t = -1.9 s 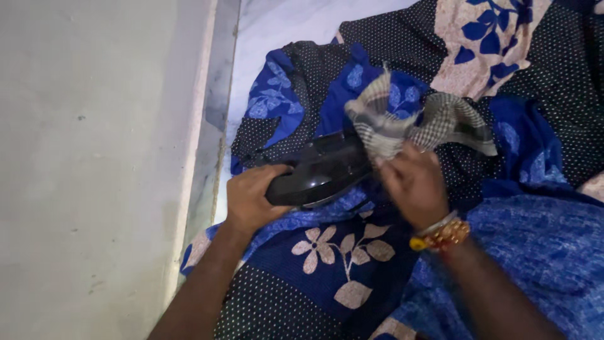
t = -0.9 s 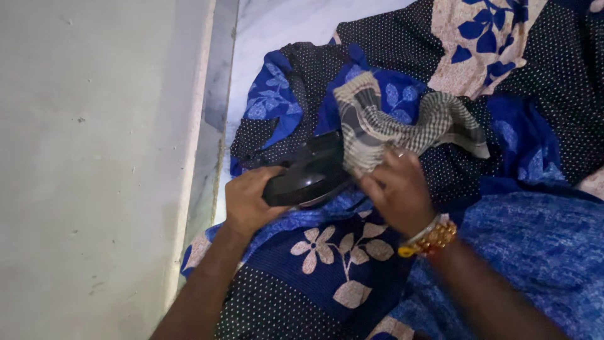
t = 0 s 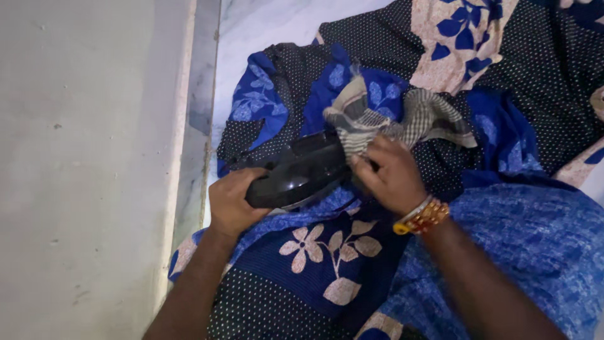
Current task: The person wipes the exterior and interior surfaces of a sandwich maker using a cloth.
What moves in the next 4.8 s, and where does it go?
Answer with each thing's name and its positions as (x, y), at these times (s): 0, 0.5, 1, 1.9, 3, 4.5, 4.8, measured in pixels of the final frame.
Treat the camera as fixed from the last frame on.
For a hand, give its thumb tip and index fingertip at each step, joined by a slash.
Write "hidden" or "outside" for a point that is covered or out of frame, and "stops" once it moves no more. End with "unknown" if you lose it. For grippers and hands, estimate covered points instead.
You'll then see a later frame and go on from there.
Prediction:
checkered wiping cloth: (392, 125) (392, 125) (383, 126) (402, 127) (392, 124) (396, 126) (399, 134)
left hand: (275, 199)/(266, 172) (277, 197)/(263, 171) (277, 197)/(262, 173) (274, 195)/(261, 170) (273, 196)/(260, 171) (275, 199)/(256, 180) (275, 204)/(261, 183)
right hand: (359, 159)/(371, 161) (367, 151)/(372, 160) (365, 153)/(380, 106) (372, 158)/(365, 145) (371, 154)/(363, 148) (334, 169)/(327, 165) (357, 163)/(355, 160)

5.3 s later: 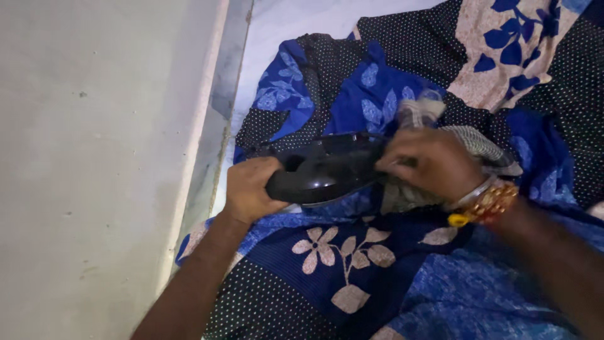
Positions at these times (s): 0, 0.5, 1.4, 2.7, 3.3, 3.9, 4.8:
black sandwich maker: (327, 173) (331, 174) (359, 191) (363, 202) (357, 190) (352, 190) (352, 191)
checkered wiping cloth: (439, 146) (452, 153) (450, 199) (442, 203) (440, 204) (429, 197) (431, 193)
left hand: (293, 195)/(281, 172) (298, 192)/(284, 169) (328, 190)/(338, 132) (359, 155)/(343, 132) (345, 140)/(331, 120) (349, 143)/(333, 124) (350, 143)/(333, 125)
right hand: (380, 170)/(378, 164) (378, 181)/(373, 175) (395, 206)/(402, 194) (396, 218)/(407, 215) (419, 217)/(423, 207) (396, 224)/(390, 206) (398, 223)/(396, 205)

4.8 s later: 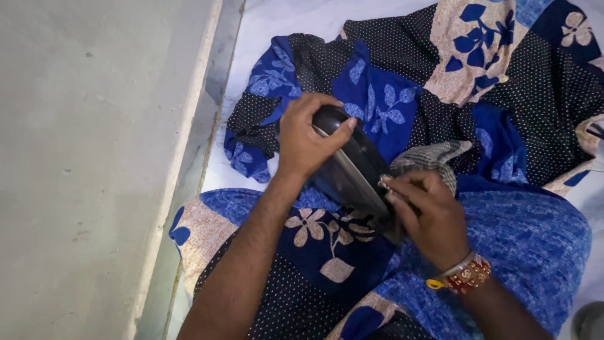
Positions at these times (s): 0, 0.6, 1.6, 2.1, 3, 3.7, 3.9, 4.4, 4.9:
black sandwich maker: (354, 167) (357, 167) (355, 169) (349, 165) (366, 177) (376, 180) (377, 179) (380, 183) (372, 182)
checkered wiping cloth: (420, 172) (421, 171) (423, 166) (422, 169) (431, 167) (438, 177) (448, 167) (435, 164) (439, 164)
left hand: (354, 125)/(339, 108) (356, 127)/(341, 110) (353, 127)/(340, 110) (341, 120)/(330, 106) (354, 133)/(343, 118) (374, 133)/(362, 118) (375, 134)/(365, 119) (382, 139)/(372, 124) (373, 134)/(363, 119)
right hand: (391, 199)/(389, 183) (395, 185)/(401, 180) (380, 172)/(383, 166) (385, 188)/(388, 180) (403, 191)/(404, 183) (421, 207)/(423, 199) (400, 179)/(403, 172) (400, 179)/(398, 173) (397, 182)/(398, 175)

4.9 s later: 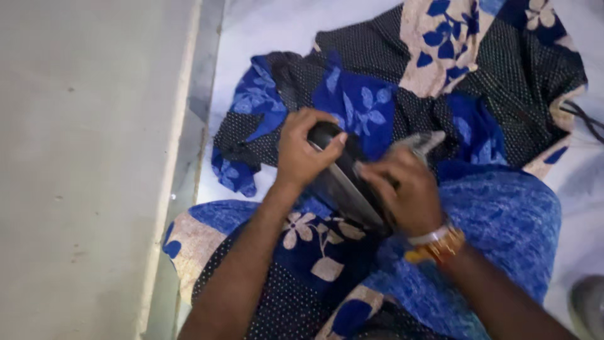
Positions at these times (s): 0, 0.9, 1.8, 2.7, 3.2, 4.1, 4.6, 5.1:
checkered wiping cloth: (408, 157) (413, 161) (413, 176) (410, 201) (405, 188) (402, 173) (409, 180) (404, 174)
left hand: (341, 134)/(331, 121) (338, 132)/(329, 119) (339, 131)/(330, 118) (341, 118)/(335, 111) (344, 128)/(339, 117) (348, 124)/(345, 120) (327, 117)/(326, 117) (333, 125)/(329, 122)
right hand: (371, 177)/(370, 171) (380, 188)/(377, 180) (388, 196)/(385, 189) (417, 220)/(422, 206) (375, 214)/(373, 207) (363, 198)/(360, 187) (374, 199)/(376, 189) (368, 188)/(371, 182)

